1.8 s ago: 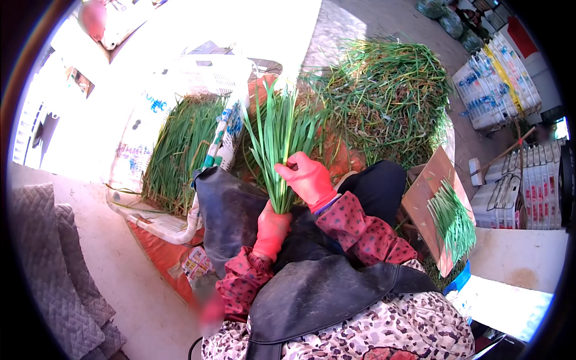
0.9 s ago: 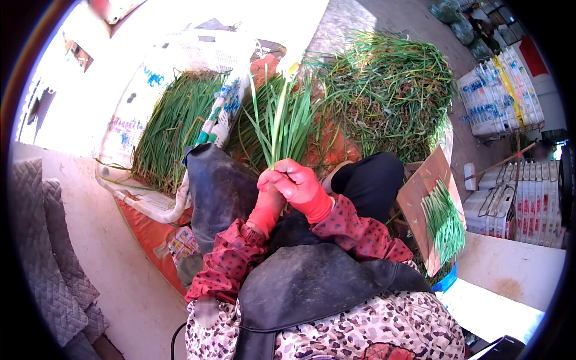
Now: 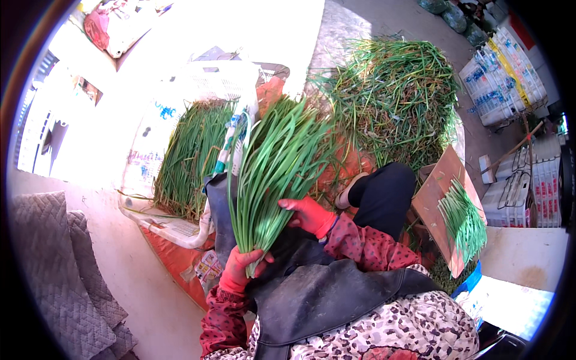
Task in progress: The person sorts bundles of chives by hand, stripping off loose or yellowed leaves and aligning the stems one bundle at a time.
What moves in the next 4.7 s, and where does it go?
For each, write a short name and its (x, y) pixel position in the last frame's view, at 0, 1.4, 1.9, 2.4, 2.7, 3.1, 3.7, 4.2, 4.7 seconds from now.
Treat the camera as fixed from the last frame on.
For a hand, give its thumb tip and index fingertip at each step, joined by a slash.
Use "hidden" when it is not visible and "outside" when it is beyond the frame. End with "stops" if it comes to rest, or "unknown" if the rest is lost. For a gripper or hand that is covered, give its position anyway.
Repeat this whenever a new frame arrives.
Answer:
large bundle of chives: (265, 184) (253, 192) (259, 189) (259, 189) (258, 188) (264, 187) (267, 194) (267, 189) (271, 190)
left hand: (259, 253)/(266, 248) (267, 240)/(266, 234) (270, 229)/(273, 223) (273, 230)/(276, 224) (274, 234)/(277, 226) (276, 235)/(280, 229) (280, 238)/(286, 236) (283, 234)/(286, 229) (285, 237)/(288, 231)
right hand: (283, 202)/(274, 196) (323, 147)/(315, 159) (386, 140)/(371, 146) (296, 207)/(290, 196) (280, 221)/(271, 209) (289, 206)/(285, 199) (296, 202)/(296, 199) (300, 205)/(295, 199) (297, 210)/(299, 202)

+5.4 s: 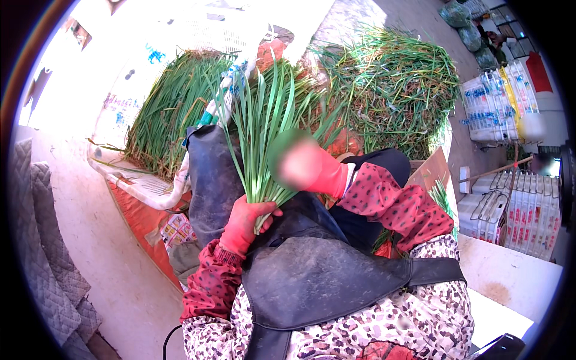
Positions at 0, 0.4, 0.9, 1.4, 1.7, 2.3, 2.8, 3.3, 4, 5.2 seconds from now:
large bundle of chives: (261, 151) (262, 143) (256, 147) (261, 149) (261, 150) (262, 143) (262, 142) (261, 145) (259, 141) (240, 171)
left hand: (272, 204)/(274, 198) (271, 200)/(273, 197) (261, 204)/(264, 197) (263, 207)/(267, 200) (265, 206)/(269, 200) (270, 199)/(272, 193) (262, 199)/(267, 194) (265, 203)/(269, 196) (266, 189)/(266, 184) (177, 210)/(190, 189)
right hand: (284, 169)/(269, 158) (276, 200)/(279, 196) (307, 137)/(308, 135) (298, 131)/(300, 125) (308, 135)/(312, 136) (269, 182)/(269, 185) (310, 180)/(303, 175) (289, 124)/(291, 131) (304, 256)/(301, 255) (310, 113)/(304, 93)

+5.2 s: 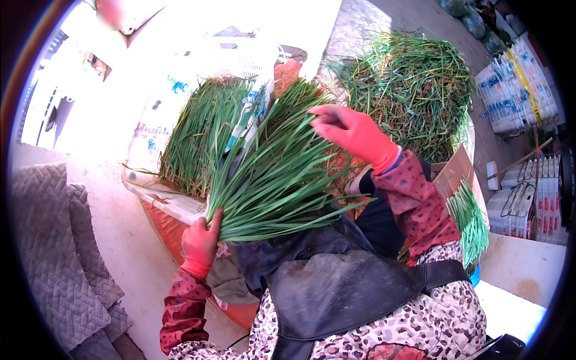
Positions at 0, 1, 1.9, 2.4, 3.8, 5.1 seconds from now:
large bundle of chives: (265, 189) (294, 148) (249, 211) (250, 213) (276, 211) (300, 216)
left hand: (209, 227)/(220, 208) (246, 157)/(265, 121) (251, 246)/(254, 234) (252, 247)/(255, 239) (279, 247)/(280, 235) (311, 216)/(315, 195)
right hand: (321, 129)/(314, 112) (289, 110)/(270, 98) (266, 156)/(269, 134) (274, 164)/(271, 156) (317, 165)/(293, 167) (342, 141)/(321, 135)

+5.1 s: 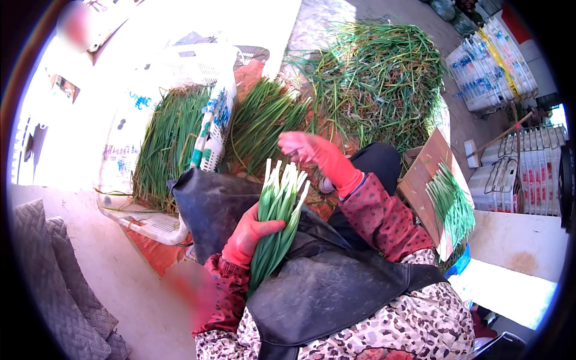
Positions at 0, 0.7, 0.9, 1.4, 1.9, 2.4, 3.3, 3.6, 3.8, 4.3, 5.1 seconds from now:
large bundle of chives: (273, 223) (271, 225) (275, 223) (279, 245) (249, 110) (235, 89) (482, 200) (461, 204) (452, 197) (459, 199) hidden
left hand: (284, 223)/(286, 199) (279, 220)/(281, 200) (282, 221)/(284, 200) (284, 209)/(296, 207) outside (171, 3)/outside (411, 145)/(426, 141) (362, 205)/(372, 199) (394, 219)/(404, 218) (468, 292)/(474, 275) (293, 142)/(294, 136)
right hand: (307, 142)/(285, 137) (294, 199)/(298, 198) (298, 180)/(304, 176) (273, 187)/(274, 179) (258, 108)/(261, 74) (335, 123)/(348, 89) (478, 203)/(482, 193) (461, 205)/(462, 194) (448, 208)/(452, 191) (425, 176)/(432, 160) (297, 141)/(292, 136)

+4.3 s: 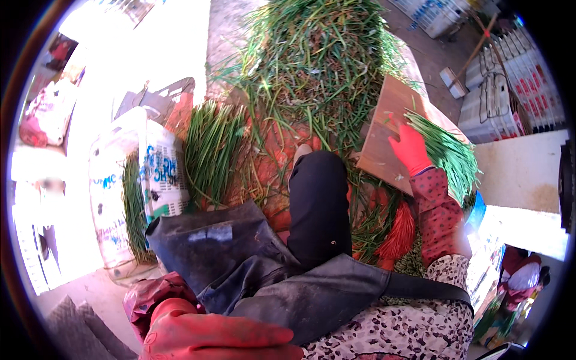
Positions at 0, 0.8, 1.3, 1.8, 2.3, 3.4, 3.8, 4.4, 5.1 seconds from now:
small bunch of chives: hidden hidden hidden (241, 125) (246, 137) (248, 152) (249, 147) (237, 145) (228, 149)
left hand: outside (241, 158)/(240, 152) (234, 160)/(230, 152) (238, 130)/(235, 123) (247, 137)/(252, 142) (246, 144)/(254, 151) (249, 142)/(248, 137) (242, 139)/(252, 140) (231, 147)/(233, 149)
right hand: (392, 137)/(393, 114) (250, 152)/(244, 149) (269, 118)/(275, 115) (241, 118)/(245, 122) (283, 114)/(284, 110) (253, 139)/(248, 139) (258, 145)/(258, 143) (237, 139)/(237, 141) (245, 113)/(250, 116)

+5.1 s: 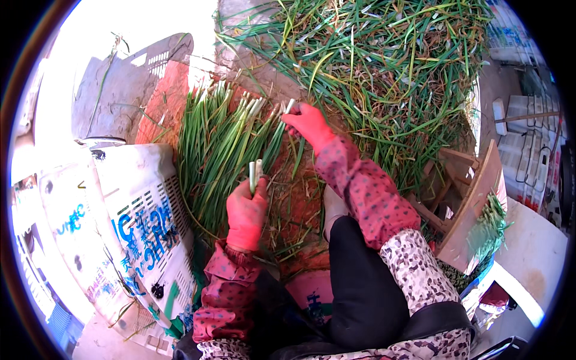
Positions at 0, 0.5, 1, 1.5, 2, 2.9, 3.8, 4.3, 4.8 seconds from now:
small bunch of chives: (255, 180) (276, 170) (236, 192) (225, 174) (265, 164) (264, 173) (265, 181) (256, 194) (224, 189)
single chive stalk: hidden hidden hidden (251, 145) (285, 148) (301, 169) (300, 182) (269, 185) hidden
left hand: (262, 181)/(262, 180) (283, 161)/(296, 163) (254, 195)/(260, 192) (238, 171)/(235, 163) (280, 169)/(277, 167) (282, 182)/(283, 179) (282, 184)/(282, 169) (271, 199)/(277, 193) (241, 187)/(243, 184)
right hand: (282, 115)/(286, 116) (310, 130)/(301, 126) (289, 124)/(282, 110) (275, 135)/(274, 134) (329, 107)/(331, 104) (331, 119)/(338, 119) (301, 166)/(295, 165) (352, 115)/(343, 114) (281, 123)/(284, 118)

